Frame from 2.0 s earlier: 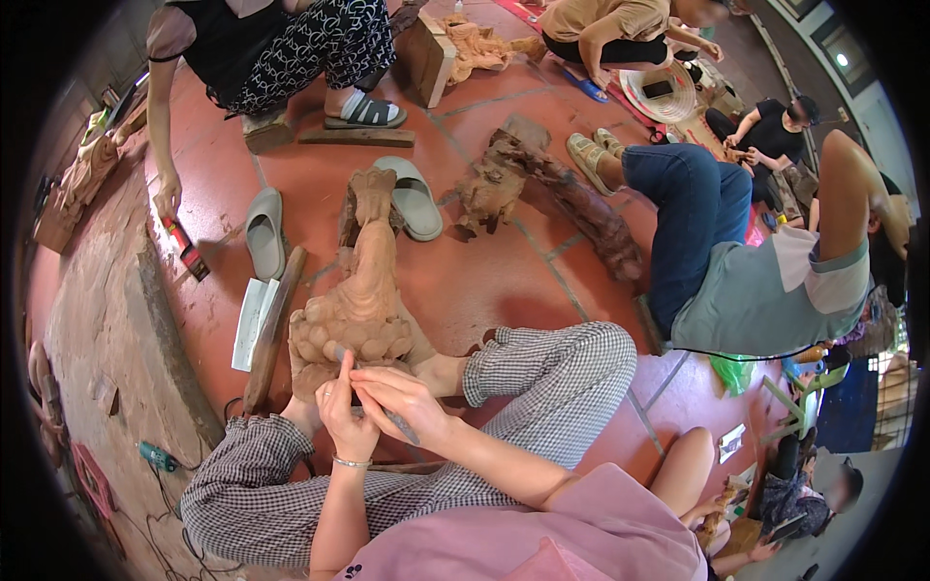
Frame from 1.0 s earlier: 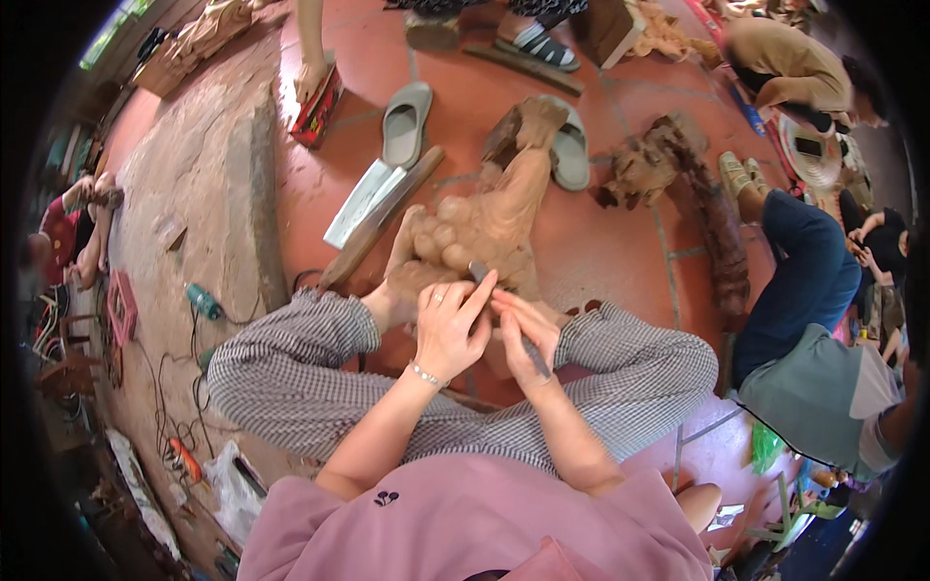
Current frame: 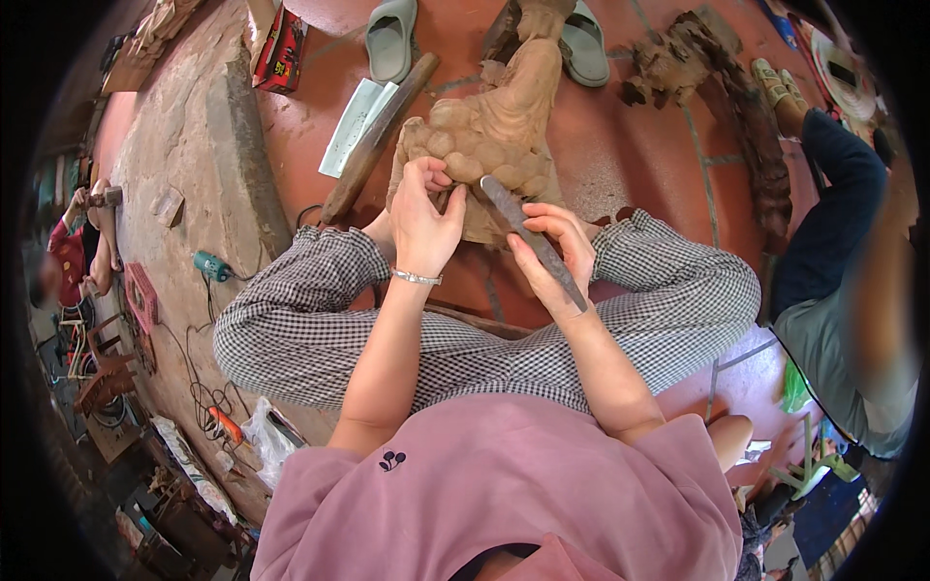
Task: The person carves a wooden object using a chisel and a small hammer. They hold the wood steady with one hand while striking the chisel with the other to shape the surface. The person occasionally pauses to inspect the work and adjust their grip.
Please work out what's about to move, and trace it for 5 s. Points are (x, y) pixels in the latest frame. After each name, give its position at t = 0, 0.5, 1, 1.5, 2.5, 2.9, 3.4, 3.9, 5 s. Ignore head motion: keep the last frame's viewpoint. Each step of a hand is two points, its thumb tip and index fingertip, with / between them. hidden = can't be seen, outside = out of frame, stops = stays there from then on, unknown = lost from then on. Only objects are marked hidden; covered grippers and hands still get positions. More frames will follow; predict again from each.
long flat metal chisel blade: (532, 243) (489, 249) (464, 249) (464, 263) (485, 243) (479, 244) (473, 240) (478, 242) (505, 248)
left hand: (461, 185)/(440, 166) (528, 302)/(505, 238) (477, 240)/(477, 202) (471, 254)/(473, 222) (498, 255)/(499, 240) (489, 256)/(495, 238) (476, 250)/(489, 228) (481, 253)/(494, 226) (514, 265)/(526, 240)
right hand: (511, 239)/(528, 224) (489, 242)/(491, 217) (476, 218)/(474, 183) (468, 233)/(468, 202) (487, 227)/(481, 188) (485, 231)/(477, 190) outside (562, 225)/(569, 230) (514, 220)/(510, 191)

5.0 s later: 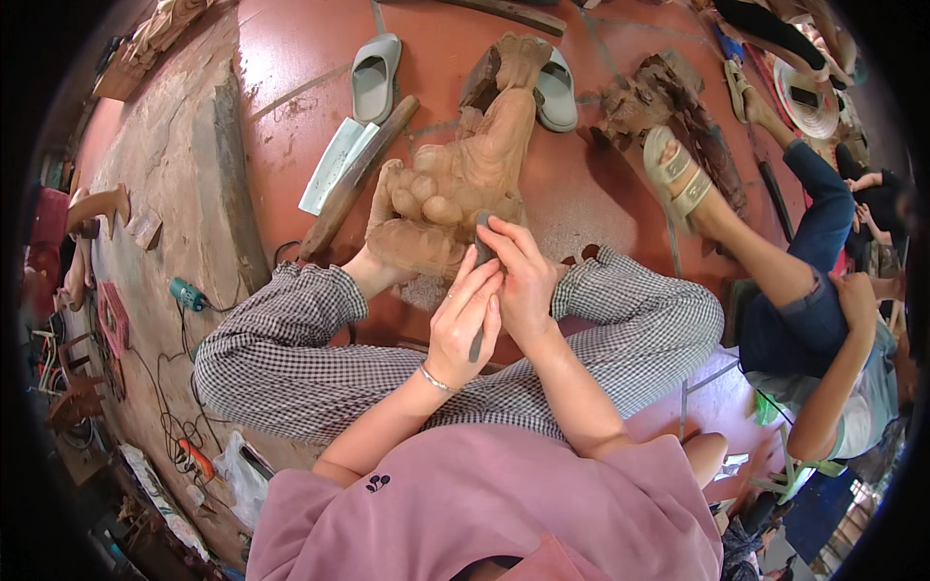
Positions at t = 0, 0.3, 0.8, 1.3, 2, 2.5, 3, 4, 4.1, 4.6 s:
long flat metal chisel blade: (481, 286) (482, 281) (549, 279) (531, 285) (536, 269) (536, 274) (532, 279) (536, 289) (542, 288) (495, 287)
left hand: (490, 302)/(501, 278) (494, 290)/(501, 264) (507, 306)/(495, 266) (493, 293)/(490, 273) (499, 302)/(493, 275) (495, 301)/(488, 284) (495, 299)/(486, 288) (495, 299)/(490, 289) (495, 297)/(501, 273) (528, 334)/(515, 274)
right hand: (488, 260)/(486, 234) (486, 250)/(484, 223) (500, 255)/(506, 244) (494, 241)/(504, 239) (496, 235)/(506, 232) (497, 240)/(506, 237) (495, 242)/(502, 238) (502, 251)/(511, 248) (510, 257)/(522, 255) (493, 264)/(497, 239)

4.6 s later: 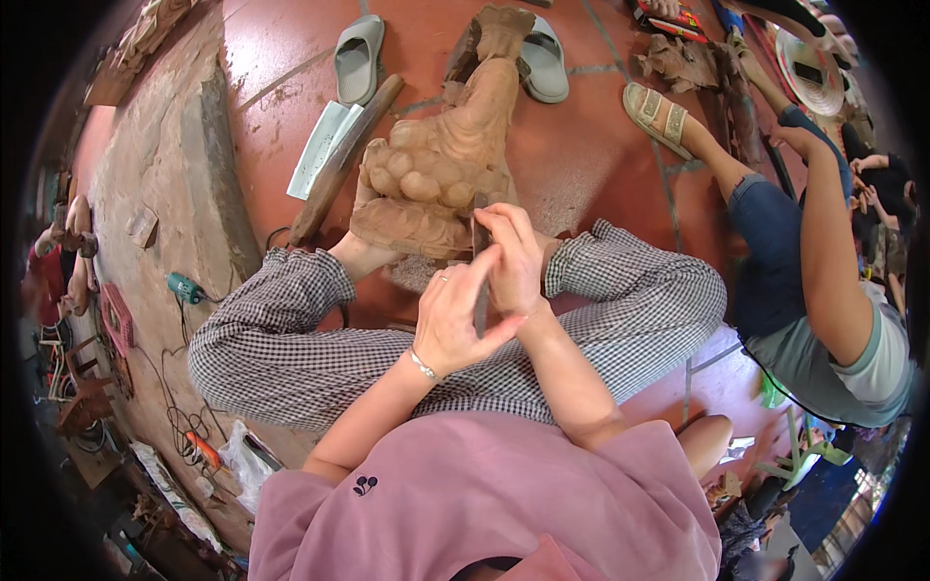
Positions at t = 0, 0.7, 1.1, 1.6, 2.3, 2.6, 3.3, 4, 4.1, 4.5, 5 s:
long flat metal chisel blade: (480, 264) (477, 263) (484, 272) (557, 192) (566, 136) (566, 140) (561, 140) (562, 142) (566, 137) (527, 129) (468, 75)
carved wooden statue: (453, 145) (453, 145) (453, 145) (447, 146) (451, 163) (451, 166) (453, 165) (452, 159) (450, 155) stops
left hand: (516, 313)/(498, 250) (491, 263)/(489, 258) (501, 289)/(499, 271) (450, 241)/(451, 216) (452, 239)/(458, 226) (451, 238)/(458, 227) (452, 235)/(459, 223) (454, 232)/(458, 219) (448, 226)/(450, 212) (547, 72)/(574, 34) unknown
right hand: (479, 241)/(481, 214) (479, 241)/(477, 204) (468, 242)/(472, 213) (504, 169)/(512, 154) (494, 141)/(526, 120) (494, 142)/(520, 119) (498, 140)/(503, 134) (498, 140)/(500, 137) (503, 135)/(506, 134) (476, 146)/(484, 137) (447, 131)/(441, 120)

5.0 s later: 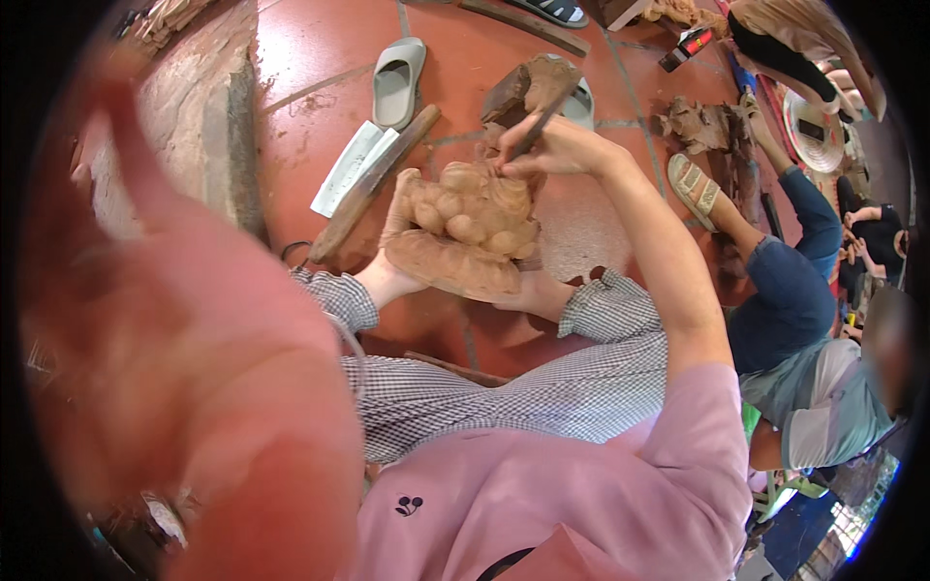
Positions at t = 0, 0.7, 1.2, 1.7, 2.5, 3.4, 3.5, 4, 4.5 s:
long flat metal chisel blade: (535, 128) (547, 131) (526, 120) (535, 116) (532, 127) (486, 140) (473, 148) (524, 173) (541, 209)
carved wooden statue: (484, 192) (496, 196) (493, 197) (494, 197) (494, 196) (497, 192) (494, 192) (501, 182) (502, 179)
left hand: (301, 290)/(194, 62) (466, 242)/(462, 207) (465, 243)/(463, 207) (463, 244)/(461, 206) (463, 243)/(463, 206) (452, 241)/(452, 204) stops
right hand: (507, 177)/(501, 165) (519, 188)/(515, 170) (514, 178)/(512, 163) (513, 177)/(511, 166) (515, 183)/(510, 170) (503, 192)/(502, 171) (499, 190)/(496, 169) (517, 220)/(512, 185) (540, 210)/(528, 193)

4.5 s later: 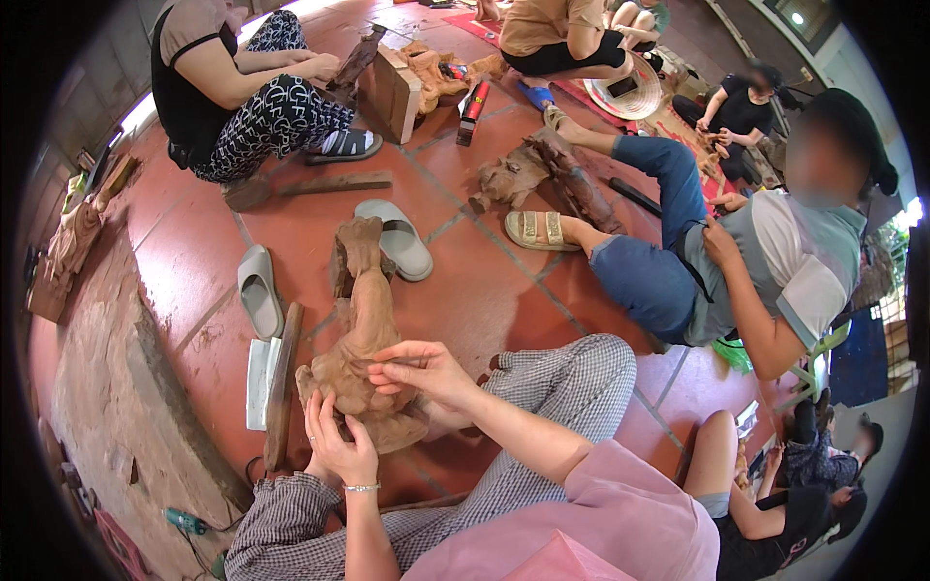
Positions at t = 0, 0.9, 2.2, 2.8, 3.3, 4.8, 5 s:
long flat metal chisel blade: (389, 362) (433, 339) (423, 378) (429, 373) (411, 368) (414, 356) (412, 349)
carved wooden statue: (365, 341) (360, 349) (359, 354) (363, 351) (359, 348) (344, 329) (356, 330)
left hand: (348, 420)/(329, 395) (353, 416)/(335, 392) (354, 417)/(337, 392) (352, 417)/(334, 392) (343, 418)/(326, 394) (332, 377)/(274, 360) (345, 375)/(294, 358)
right hand: (387, 365)/(374, 354) (391, 340)/(392, 337) (377, 357)/(387, 357) (380, 362)/(386, 358) (371, 357)/(381, 356) (400, 330)/(402, 327) (388, 320)/(389, 318)

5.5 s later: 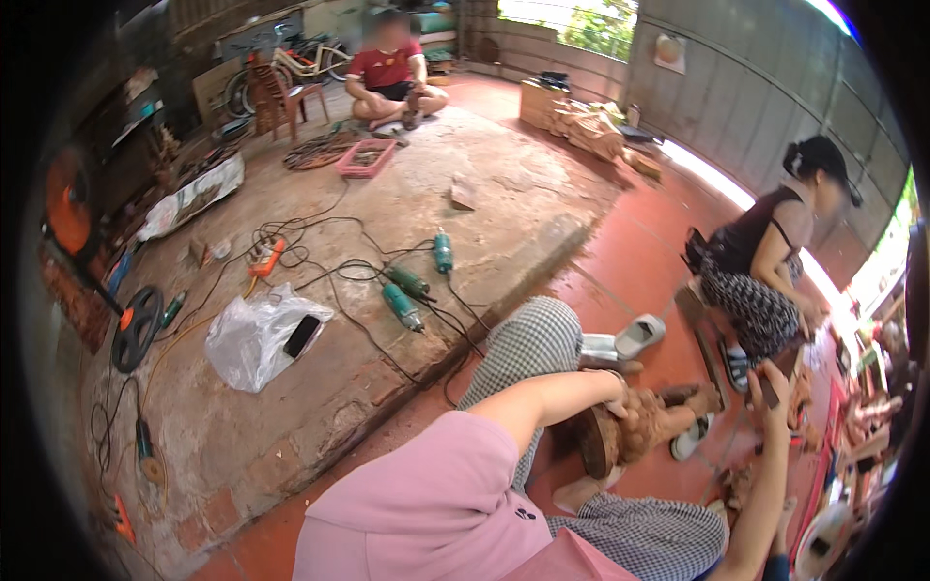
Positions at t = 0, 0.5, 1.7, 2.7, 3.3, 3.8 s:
long flat metal chisel blade: (766, 386) (733, 432) (708, 389) (705, 389) (704, 391) (717, 377)
carved wooden statue: (642, 424) (656, 406) stops
small pointed metal blade: hidden hidden hidden (576, 351) (565, 303) (480, 272)
left hand: (640, 418)/(631, 396) (623, 329)/(612, 338) (572, 368)/(574, 357) (564, 351)/(561, 351) (557, 313)/(566, 306) (483, 267)/(485, 273)
right hand: (752, 374)/(759, 378) (709, 422)/(717, 426) (678, 383)/(683, 386) (670, 383)/(677, 386) (676, 383)/(676, 380) (686, 373)/(680, 377)

